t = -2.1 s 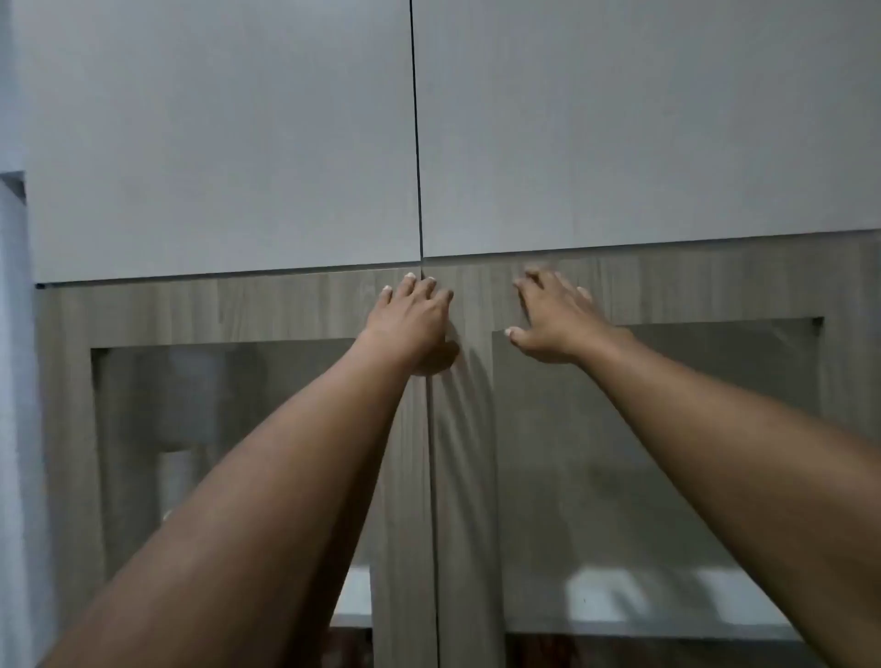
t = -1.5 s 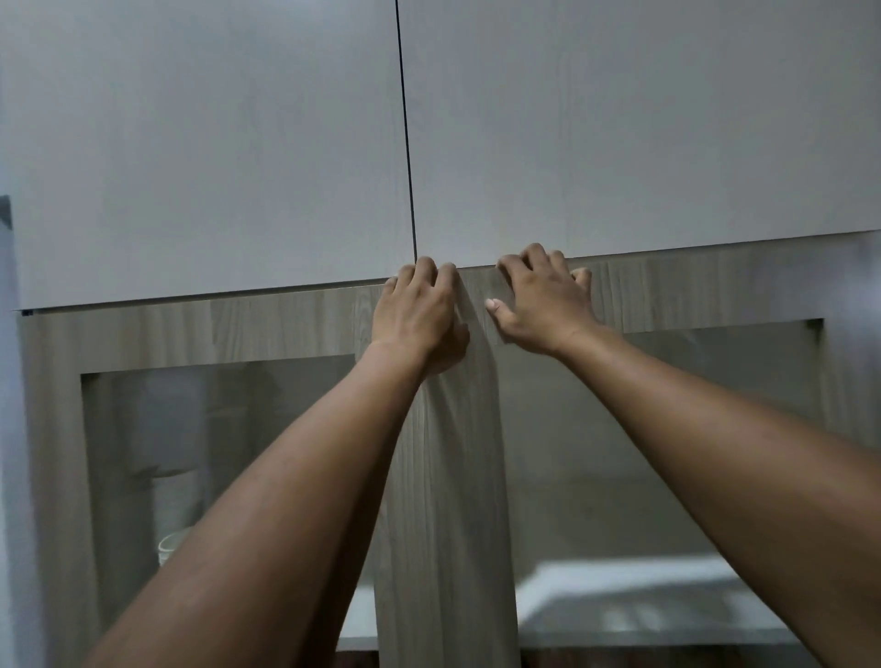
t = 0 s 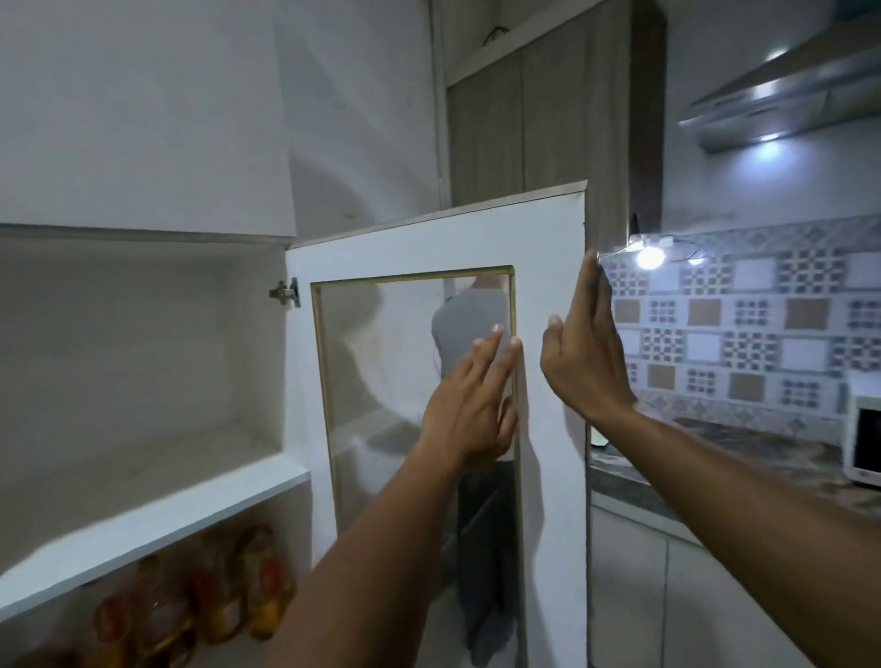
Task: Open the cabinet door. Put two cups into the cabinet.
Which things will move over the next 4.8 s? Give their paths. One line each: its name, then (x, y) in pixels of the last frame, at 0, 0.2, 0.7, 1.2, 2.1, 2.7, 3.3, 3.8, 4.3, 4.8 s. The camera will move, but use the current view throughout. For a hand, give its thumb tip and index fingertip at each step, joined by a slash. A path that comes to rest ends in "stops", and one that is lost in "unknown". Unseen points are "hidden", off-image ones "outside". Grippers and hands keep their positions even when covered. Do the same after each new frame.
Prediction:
glass-paneled cabinet door: (429, 489) (436, 466) stops
clear cup with green lid: hidden hidden hidden hidden hidden hidden hidden hidden outside (213, 435)
clear cup with green lid: hidden hidden hidden hidden hidden hidden hidden hidden outside (125, 470)
left hand: (519, 397)/(512, 338) (515, 400)/(519, 350) (508, 402)/(513, 356) (393, 465)/(388, 405) unknown
right hand: (551, 313)/(595, 257) (560, 347)/(590, 290) (558, 362)/(590, 307) (472, 389)/(485, 325) unknown

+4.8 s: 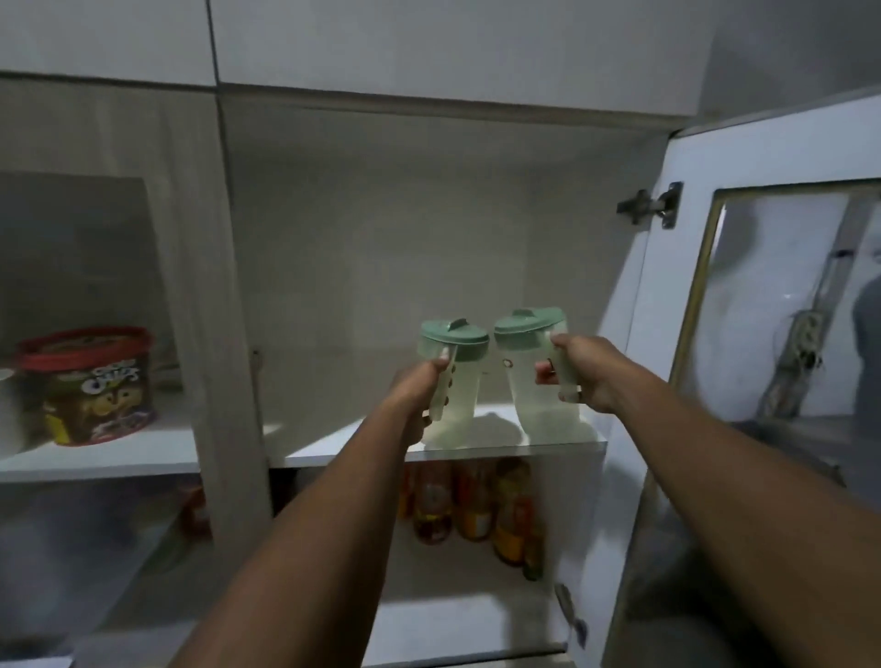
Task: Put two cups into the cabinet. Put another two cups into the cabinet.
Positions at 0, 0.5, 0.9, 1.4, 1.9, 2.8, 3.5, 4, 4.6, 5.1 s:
clear cup with green lid: (537, 373) (526, 350) (515, 328) stops
clear cup with green lid: (453, 383) (477, 347) (475, 324) (474, 324) (474, 316) stops
clear cup with green lid: outside outside outside outside outside outside outside outside (116, 542) (459, 386)
clear cup with green lid: outside outside outside outside outside outside outside outside outside (374, 405)
left hand: (450, 360)/(455, 377) (483, 336)/(482, 344) (481, 310)/(481, 321) (476, 301)/(463, 320) (419, 326)/(411, 333) unknown
right hand: (553, 337)/(540, 352) (532, 330)/(524, 340) (520, 309)/(513, 324) (511, 303)/(527, 315) (455, 328)/(459, 327) outside outside outside (129, 453)/(128, 481) (477, 333)/(470, 357)

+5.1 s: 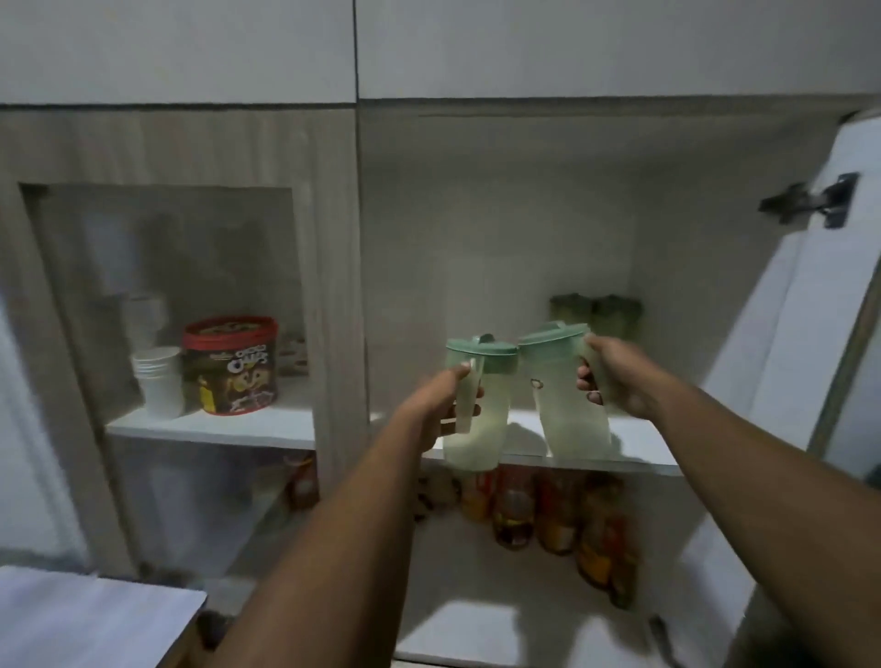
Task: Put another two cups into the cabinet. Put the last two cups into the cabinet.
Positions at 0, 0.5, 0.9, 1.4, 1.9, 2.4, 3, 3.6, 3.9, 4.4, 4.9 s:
clear cup with green lid: (566, 393) (548, 358) (531, 333) stops
clear cup with green lid: (478, 404) (494, 357) (491, 334) (487, 330) (488, 323) stops
left hand: (468, 366)/(483, 392) (498, 346)/(502, 354) (494, 317)/(493, 328) (485, 309)/(481, 326) (490, 320)/(475, 332) (349, 393)/(341, 413) unknown
right hand: (588, 339)/(578, 363) (561, 339)/(549, 349) (539, 312)/(533, 326) (534, 308)/(531, 323) (534, 323)/(538, 329) (385, 390)/(385, 393) outside outside outside outside outside

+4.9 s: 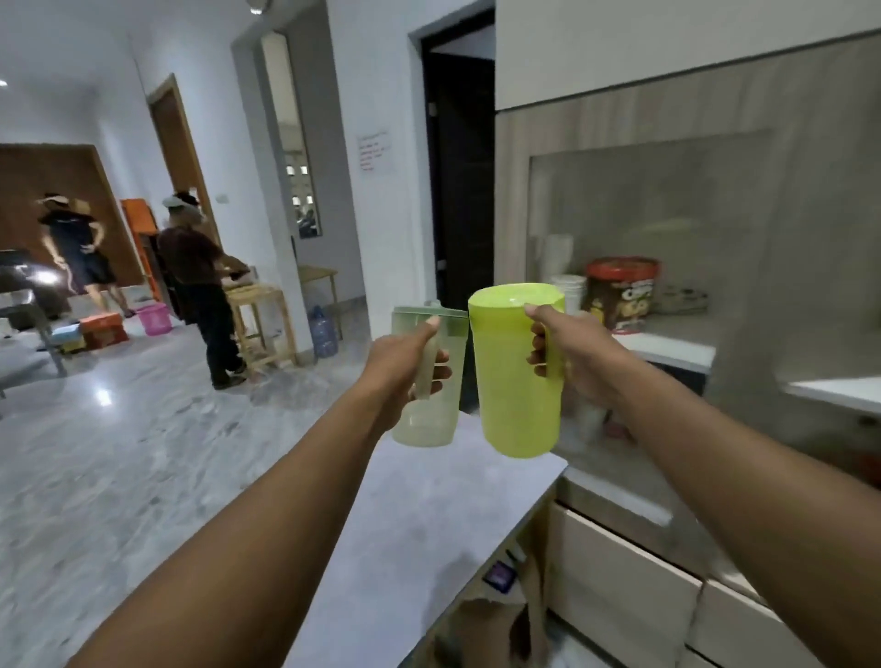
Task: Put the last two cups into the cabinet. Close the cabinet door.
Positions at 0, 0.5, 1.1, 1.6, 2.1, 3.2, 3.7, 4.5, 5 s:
clear cup with green lid: (428, 376) outside outside (799, 262) (781, 276) (824, 277) stops
large lime-green pitcher: (518, 369) outside outside outside (854, 270) outside stops
left hand: (437, 320)/(441, 348) outside outside (820, 254)/(832, 254) (797, 263)/(797, 269) outside outside unknown
right hand: (524, 308)/(532, 331) outside outside outside (868, 227)/(878, 245) outside outside unknown

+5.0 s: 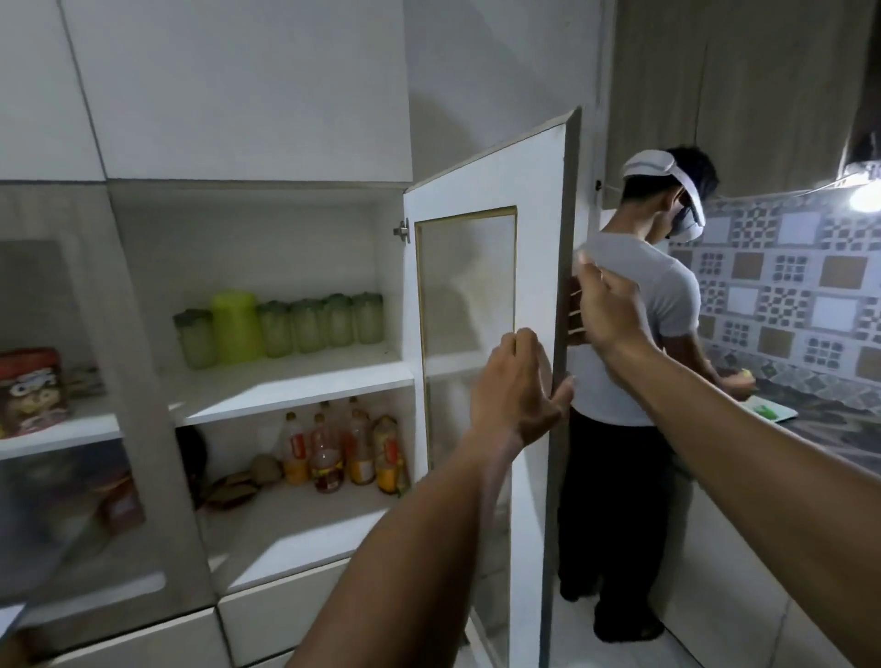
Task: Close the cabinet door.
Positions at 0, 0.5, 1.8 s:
glass-paneled cabinet door: (475, 406) (350, 412) (321, 364)
left hand: (578, 380)/(543, 354) (268, 378)/(243, 372) (188, 361)/(153, 305)
right hand: (584, 249)/(556, 293) (249, 298)/(258, 275) (198, 335)/(188, 297)

